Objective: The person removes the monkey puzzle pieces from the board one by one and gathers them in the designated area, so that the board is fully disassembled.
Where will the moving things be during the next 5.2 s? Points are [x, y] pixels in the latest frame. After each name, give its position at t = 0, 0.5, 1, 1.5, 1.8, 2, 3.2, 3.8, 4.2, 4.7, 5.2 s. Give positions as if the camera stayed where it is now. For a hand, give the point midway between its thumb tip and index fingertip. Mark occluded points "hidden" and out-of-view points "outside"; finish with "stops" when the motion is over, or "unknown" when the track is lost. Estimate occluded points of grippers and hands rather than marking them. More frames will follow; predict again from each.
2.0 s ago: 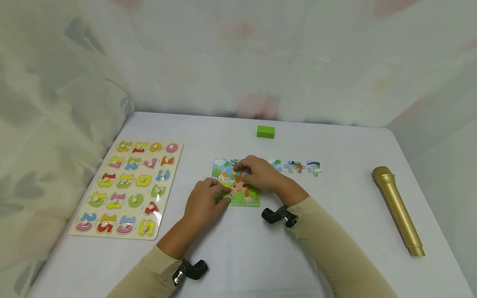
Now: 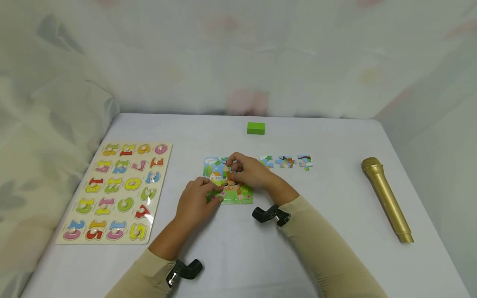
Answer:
jigsaw piece with monkey's forehead and eye: [229, 179] [229, 175] [241, 173] [263, 177] [271, 180] [277, 181] [287, 182] [288, 182] stops
right hand: [223, 171] [225, 167] [238, 167] [258, 169] [267, 171] [274, 172] [285, 174] [283, 175] [283, 175] [282, 173] [263, 171]

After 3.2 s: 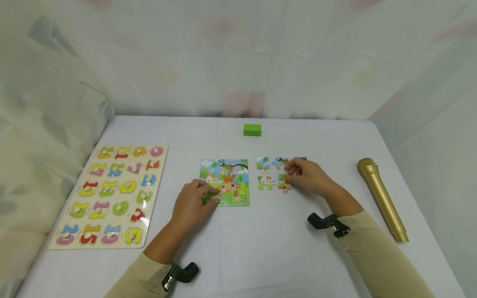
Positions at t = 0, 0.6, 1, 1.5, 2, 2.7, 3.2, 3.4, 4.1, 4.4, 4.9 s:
left hand: [213, 196] [213, 196] [213, 196] [212, 197] [217, 196] [226, 197] stops
right hand: [282, 175] [280, 176] [280, 176] [278, 174] [260, 172] [234, 172] [230, 180] [230, 180] [230, 180] [230, 178] [231, 176]

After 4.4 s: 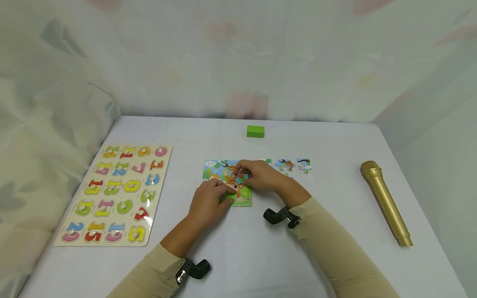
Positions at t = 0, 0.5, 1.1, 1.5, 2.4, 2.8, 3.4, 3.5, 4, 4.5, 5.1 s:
jigsaw piece with monkey's eye and ear: [240, 180] [238, 180] [252, 178] [265, 180] [297, 183] [307, 184] stops
left hand: [229, 197] [228, 198] [228, 197] [228, 198] [228, 197] [228, 197] [228, 197] [228, 197] [228, 198] [224, 201] [206, 199]
right hand: [233, 179] [234, 176] [245, 173] [260, 174] [295, 179] [302, 180] [301, 180] [301, 180] [303, 178] [293, 173] [259, 172]

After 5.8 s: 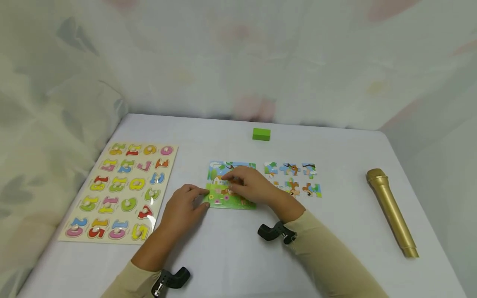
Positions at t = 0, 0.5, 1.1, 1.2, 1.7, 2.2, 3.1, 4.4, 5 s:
green corner jigsaw piece with flowers: [215, 199] [215, 199] [215, 199] [215, 199] [216, 196] [216, 196] [215, 196] [218, 195] [227, 195]
right hand: [221, 184] [215, 189] [216, 191] [215, 192] [216, 190] [217, 190] [211, 188] [216, 186] [223, 186]

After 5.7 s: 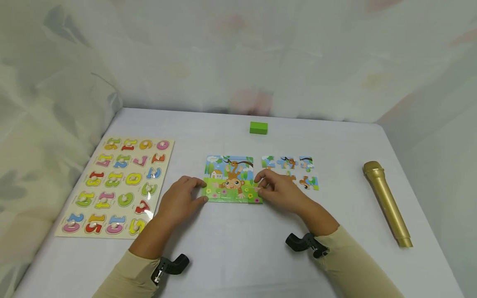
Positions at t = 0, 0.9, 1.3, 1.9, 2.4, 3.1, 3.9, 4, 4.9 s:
green corner jigsaw piece with flowers: [254, 195] [270, 199] [270, 202] [269, 204] [270, 204] [269, 209] stops
left hand: [199, 192] [199, 193] [199, 192] [199, 193] [199, 193] [208, 193] [213, 192] stops
right hand: [252, 188] [267, 194] [267, 195] [267, 197] [268, 196] [245, 187] [224, 189] stops

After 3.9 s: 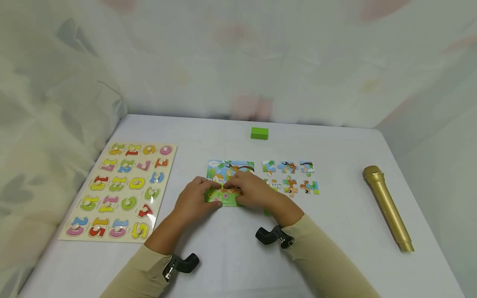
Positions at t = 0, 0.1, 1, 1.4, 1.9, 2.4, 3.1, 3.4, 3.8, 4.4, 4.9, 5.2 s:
green jigsaw piece with monkey's chin: [230, 199] [230, 199] [230, 198] [230, 197] [230, 197] [230, 196] [236, 190] [246, 188] [261, 192] [282, 200] [292, 207] [291, 207]
right hand: [226, 193] [227, 193] [227, 194] [225, 192] [223, 191] [224, 191] [231, 184] [241, 182] [256, 187] [277, 195] [288, 203] [288, 203]

